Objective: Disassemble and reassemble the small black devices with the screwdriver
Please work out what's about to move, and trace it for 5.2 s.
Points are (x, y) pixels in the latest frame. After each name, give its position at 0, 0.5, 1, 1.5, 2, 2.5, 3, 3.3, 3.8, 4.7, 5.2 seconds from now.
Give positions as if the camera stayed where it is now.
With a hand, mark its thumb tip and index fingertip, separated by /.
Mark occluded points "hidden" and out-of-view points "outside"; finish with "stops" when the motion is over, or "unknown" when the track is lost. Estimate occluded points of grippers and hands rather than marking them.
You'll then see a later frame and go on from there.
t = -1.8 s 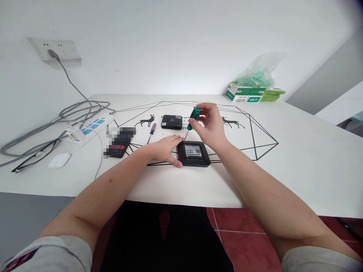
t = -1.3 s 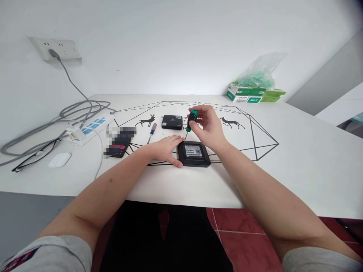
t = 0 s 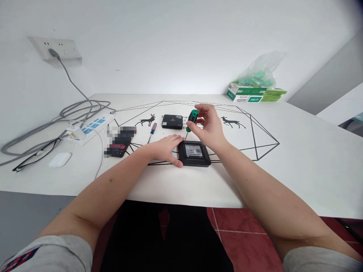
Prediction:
green and black screwdriver: (191, 122) (191, 123) (193, 121) (190, 122) (191, 122) (191, 121) (194, 119) (195, 118) (196, 117) (193, 126) (191, 128)
right hand: (188, 123)/(193, 107) (186, 123)/(188, 107) (188, 121)/(196, 104) (190, 121)/(189, 107) (192, 120)/(190, 106) (187, 122)/(192, 105) (191, 119)/(198, 103) (192, 118)/(201, 103) (192, 117)/(201, 104) (188, 124)/(192, 111) (185, 127)/(189, 114)

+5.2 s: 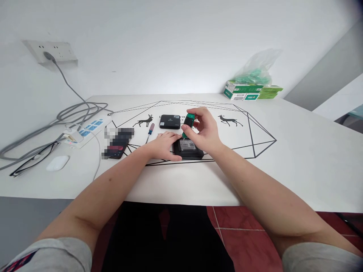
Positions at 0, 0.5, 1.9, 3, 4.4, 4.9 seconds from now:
green and black screwdriver: (187, 128) (185, 130) (184, 130) (184, 130) (194, 117) (207, 115)
left hand: (182, 160)/(184, 139) (182, 160)/(183, 140) (182, 160)/(183, 140) (182, 160)/(183, 140) (170, 136)/(169, 140) (154, 131)/(150, 128)
right hand: (181, 127)/(185, 114) (182, 126)/(183, 118) (185, 123)/(182, 117) (187, 122)/(183, 118) (194, 113)/(201, 104) (206, 110)/(208, 101)

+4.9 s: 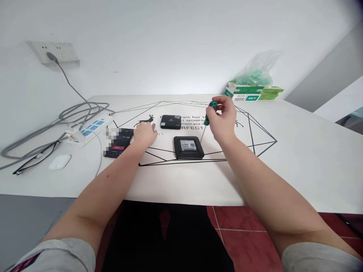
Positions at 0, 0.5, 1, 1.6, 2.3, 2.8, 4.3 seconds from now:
green and black screwdriver: (209, 116) (208, 124) (208, 132) stops
small screwdriver with red and blue handle: (153, 127) (156, 119) (160, 121) (160, 121) (164, 121) (155, 127) (160, 134)
black device housing shell: (189, 150) (189, 150) (182, 150) stops
left hand: (156, 131)/(151, 128) (157, 117)/(157, 120) (164, 119)/(158, 116) (167, 118)/(157, 116) (170, 123)/(161, 109) (161, 125)/(149, 117) (165, 131)/(157, 124)
right hand: (208, 110)/(210, 101) (195, 130)/(196, 126) (181, 162)/(171, 138) (180, 162)/(170, 138) (179, 162)/(170, 138) (180, 162)/(170, 138) (185, 162)/(168, 141)

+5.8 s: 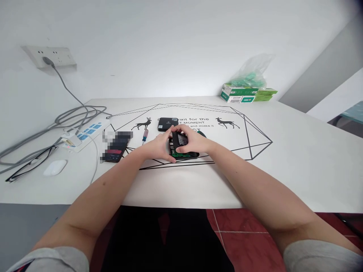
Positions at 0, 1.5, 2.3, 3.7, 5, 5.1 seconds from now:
green and black screwdriver: (201, 134) (201, 134) hidden hidden (182, 128) (180, 133)
black device bottom cover with label and inner metal plate: (181, 141) (183, 166) (183, 166) (183, 166) (183, 163) (183, 162)
black device housing shell: (184, 152) (178, 148) (179, 148) (176, 140) stops
green circuit board: (183, 154) (173, 143) (178, 142) (200, 137) (208, 142) (209, 143)
left hand: (178, 162)/(176, 129) (173, 152)/(172, 139) (170, 143)/(174, 139) (174, 145)/(171, 131) (178, 171)/(172, 161) (178, 171)/(175, 157)
right hand: (177, 151)/(171, 131) (173, 145)/(170, 143) (174, 135)/(173, 136) (201, 129)/(200, 127) (179, 124)/(179, 111) (175, 129)/(175, 115)

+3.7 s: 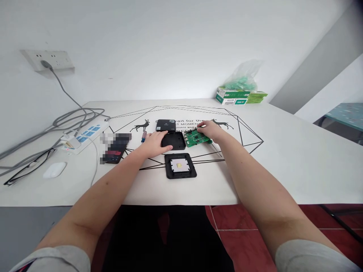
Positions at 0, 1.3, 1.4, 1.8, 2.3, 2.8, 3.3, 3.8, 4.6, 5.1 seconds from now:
green and black screwdriver: hidden (179, 130) (177, 134) (176, 134) (176, 134) (174, 138) (175, 136) stops
green circuit board: (197, 138) (204, 142) (205, 143) (205, 143) (205, 143) (205, 143) (205, 143) (205, 143) (205, 143) hidden
left hand: (171, 146)/(168, 133) (176, 171)/(170, 161) (176, 171)/(173, 157) (175, 174)/(182, 148) stops
right hand: (197, 130)/(196, 129) (176, 126)/(176, 113) (173, 131)/(172, 117) (172, 133)/(171, 119) (172, 133)/(172, 120) (172, 134)/(169, 127) (180, 125)/(171, 124) (175, 131)/(175, 125) (180, 127)/(177, 124) (181, 126)/(175, 122)

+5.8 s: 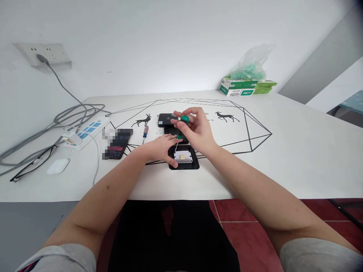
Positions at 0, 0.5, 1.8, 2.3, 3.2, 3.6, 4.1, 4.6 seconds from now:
green and black screwdriver: (181, 128) (178, 129) (183, 124) (186, 121) (179, 133) (178, 135) (178, 138) (175, 140)
left hand: (180, 167)/(184, 140) (180, 168)/(183, 140) (180, 167)/(184, 139) (176, 144)/(174, 147) (171, 162)/(179, 138) (175, 166)/(182, 141) (175, 165)/(182, 146) (176, 164)/(181, 148)
right hand: (177, 123)/(182, 116) (183, 119)/(178, 117) (176, 125)/(184, 111) (179, 121)/(191, 107) (172, 134)/(178, 118) (171, 135)/(176, 120) (169, 144)/(174, 123) (173, 140)/(172, 126)

